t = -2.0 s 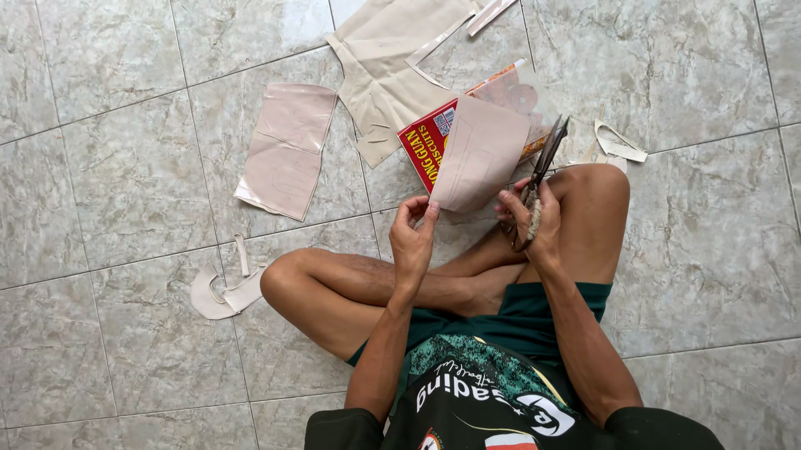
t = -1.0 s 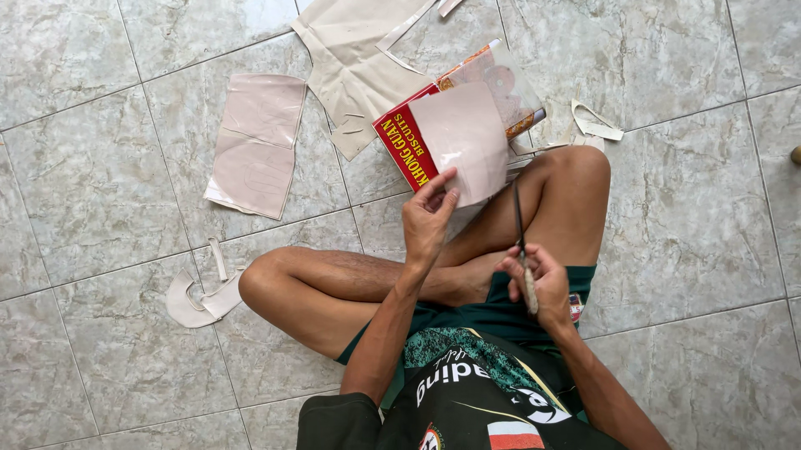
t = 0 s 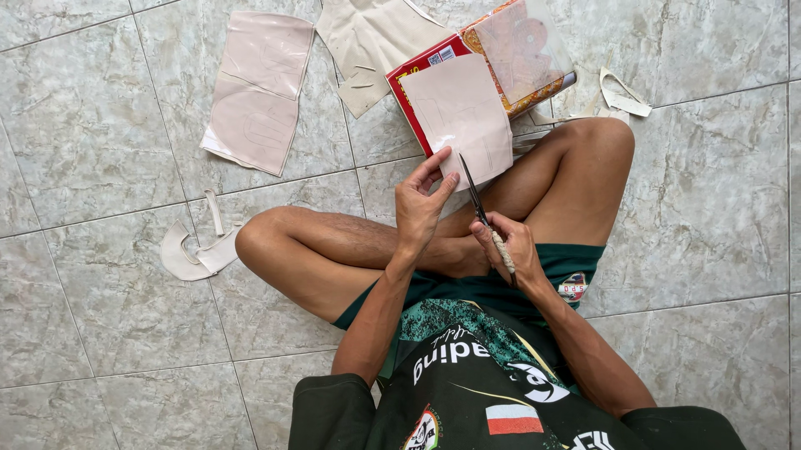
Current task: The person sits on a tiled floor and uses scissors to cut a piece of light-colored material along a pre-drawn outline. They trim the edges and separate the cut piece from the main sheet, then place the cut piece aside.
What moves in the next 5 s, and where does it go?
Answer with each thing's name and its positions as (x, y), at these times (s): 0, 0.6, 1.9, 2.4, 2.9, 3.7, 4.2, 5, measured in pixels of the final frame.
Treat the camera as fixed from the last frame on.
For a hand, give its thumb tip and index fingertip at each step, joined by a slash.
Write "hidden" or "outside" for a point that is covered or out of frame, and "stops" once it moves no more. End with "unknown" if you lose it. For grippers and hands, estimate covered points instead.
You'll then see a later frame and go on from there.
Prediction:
scissors with wrapped handle: (484, 220) (484, 216) (480, 199) (479, 186) (480, 190) (490, 198) (487, 178) (493, 187)
pale pink sheet with drawn outline: (458, 119) (463, 120) (473, 133) (461, 116) (456, 151) (454, 190) stops
left hand: (457, 176)/(449, 148) (462, 175)/(449, 140) (458, 164)/(447, 130) (444, 153)/(439, 115) (413, 170)/(433, 136) (428, 133)/(427, 121) (449, 121)/(440, 86) (451, 124)/(439, 85)
right hand: (472, 225)/(475, 233) (472, 219)/(475, 236) (472, 201)/(477, 229) (469, 191)/(469, 211) (469, 202)/(473, 200) (476, 205)/(478, 211) (472, 191)/(471, 184) (478, 193)/(486, 206)

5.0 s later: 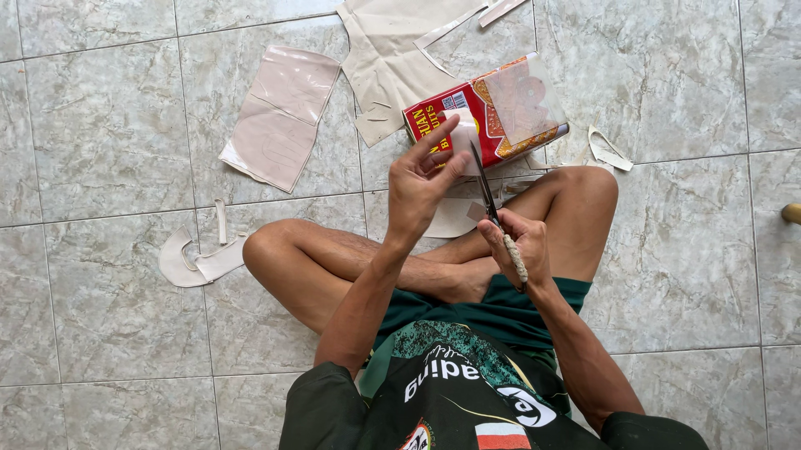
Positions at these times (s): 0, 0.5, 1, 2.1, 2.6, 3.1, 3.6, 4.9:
scissors with wrapped handle: (494, 217) (494, 210) (494, 221) (501, 217) (517, 234) (551, 275) (544, 271) (544, 271)
red Khong Guan biscuit tin: (486, 117) (486, 117) (486, 117) (486, 117) (486, 117) (486, 117) (484, 120) (443, 146)
narrow pale strip: (464, 141) (469, 148) (465, 151) (482, 183) (479, 193) (484, 197) (574, 141) (518, 148)
left hand: (463, 157)/(455, 124) (472, 174)/(466, 138) (460, 158)/(454, 127) (478, 186)/(473, 158) (452, 199)/(471, 183) (481, 202)/(493, 179) (482, 151)/(464, 92) (503, 149)/(495, 131)
right hand: (481, 222)/(486, 235) (485, 223)/(476, 223) (482, 229)/(482, 237) (494, 222)/(481, 231) (514, 253)/(510, 245) (547, 291)/(567, 269) (557, 136)/(552, 132) (521, 147)/(522, 139)

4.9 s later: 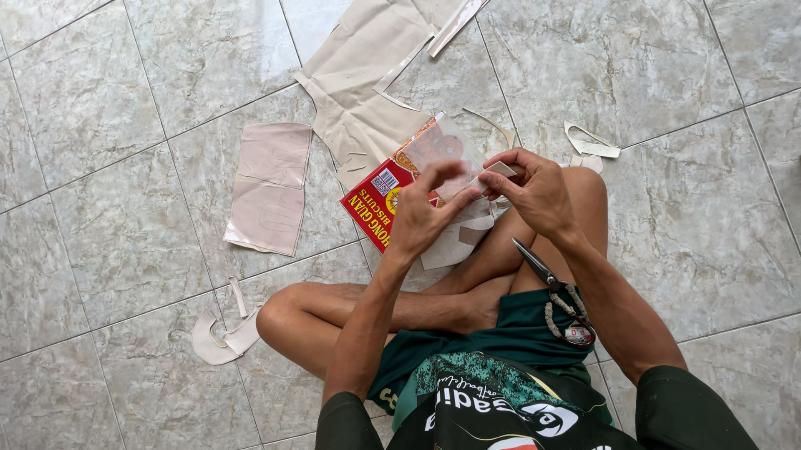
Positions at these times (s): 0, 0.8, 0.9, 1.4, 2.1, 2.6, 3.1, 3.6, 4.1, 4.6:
narrow pale strip: (482, 179) (459, 159) (457, 154) (468, 151) stops
left hand: (464, 187)/(454, 169) (443, 167)/(441, 150) (441, 155)/(438, 135) (467, 157)/(462, 142) (467, 158)/(465, 144) (458, 167)/(457, 152) stops
right hand: (486, 175)/(486, 165) (481, 146)/(477, 141) (474, 141)/(473, 136) (477, 142)/(474, 140) (473, 137)/(473, 134) (468, 143)/(468, 154) (467, 143)/(466, 151) (473, 139)/(471, 151) stops

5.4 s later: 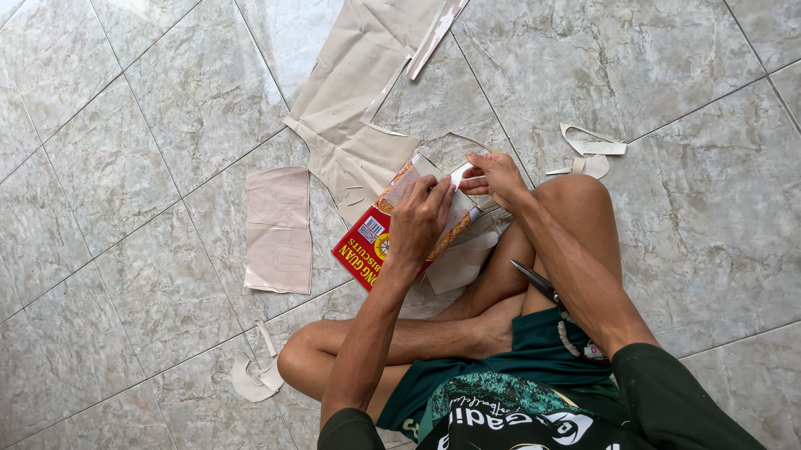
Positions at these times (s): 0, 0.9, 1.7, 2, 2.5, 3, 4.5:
narrow pale strip: (459, 174) (469, 190) (454, 181) (455, 183) (457, 184) (451, 191) (453, 180)
left hand: (451, 192)/(448, 176) (461, 218)/(464, 204) (447, 200)/(441, 186) (448, 201)/(442, 187) (449, 200)/(445, 189) (443, 210)/(438, 197) (435, 219)/(430, 206)
right hand: (470, 151)/(470, 167) (494, 187)/(485, 170) (458, 177)/(455, 175) (451, 174)/(451, 167) (454, 175)/(456, 166) (449, 178)/(452, 185) (445, 181)/(447, 190)

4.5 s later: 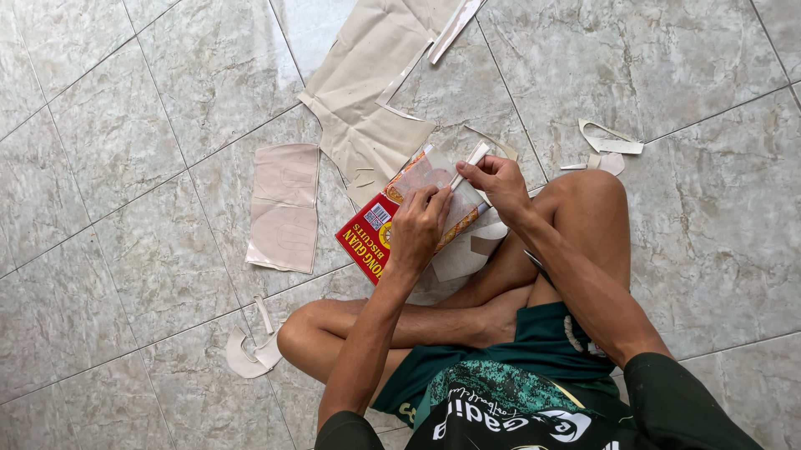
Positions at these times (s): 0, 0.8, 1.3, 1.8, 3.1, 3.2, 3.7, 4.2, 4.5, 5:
narrow pale strip: (468, 166) (471, 158) (474, 154) (476, 153) (502, 122) (502, 122) (502, 122) hidden hidden hidden
large beige sheet: (369, 72) (369, 72) (369, 72) (369, 72) (369, 25) (376, 42) (400, 69) (424, 67) (438, 47) (402, 129)
wider pale pink strip: hidden hidden hidden hidden hidden hidden hidden (409, 14) (224, 147) (407, 209)
left hand: (450, 200)/(447, 187) (449, 198)/(446, 185) (456, 191)/(452, 177) (462, 188)/(457, 175) (365, 146)/(356, 111) (354, 139)/(351, 121) outside (395, 25)/(392, 32) (202, 143)/(210, 149) (421, 244)/(421, 227)
right hand: (461, 165)/(462, 175) (459, 165)/(459, 173) (465, 158)/(467, 169) (471, 152)/(470, 163) (416, 28)/outside (424, 44)/(448, 12) outside (475, 17)/(467, 10) outside (449, 223)/(444, 205)

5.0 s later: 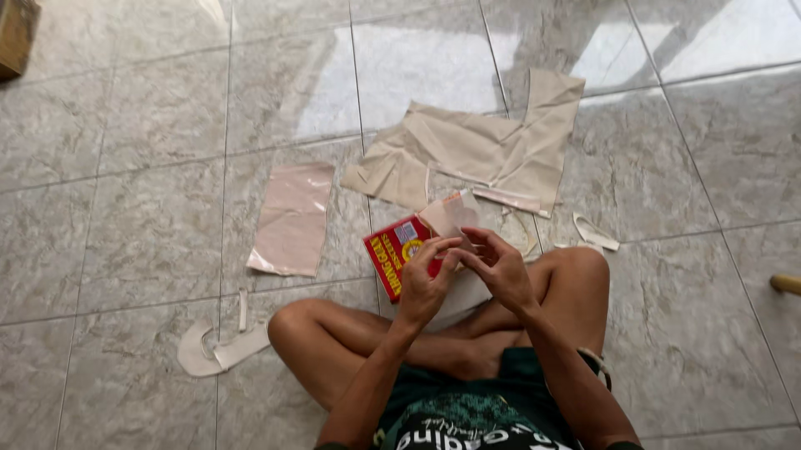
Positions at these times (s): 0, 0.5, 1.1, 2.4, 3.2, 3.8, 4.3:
scissors with wrapped handle: (531, 322) (531, 322) (530, 353) (474, 317) (470, 306) (459, 309) (465, 310)
wider pale pink strip: (444, 228) (455, 280) (440, 282) (400, 308) (411, 260) (395, 247) (404, 253)
left hand: (454, 254)/(454, 243) (467, 311)/(462, 291) (441, 299)/(443, 288) (399, 323)/(387, 285) (408, 274)/(390, 263) (409, 276)/(395, 246) (413, 279)/(396, 248)
right hand: (473, 250)/(469, 237) (521, 355)/(528, 335) (510, 364)/(517, 347) (458, 326)/(467, 335) (451, 318)/(452, 304) (442, 320)/(440, 312) (448, 319)/(455, 325)

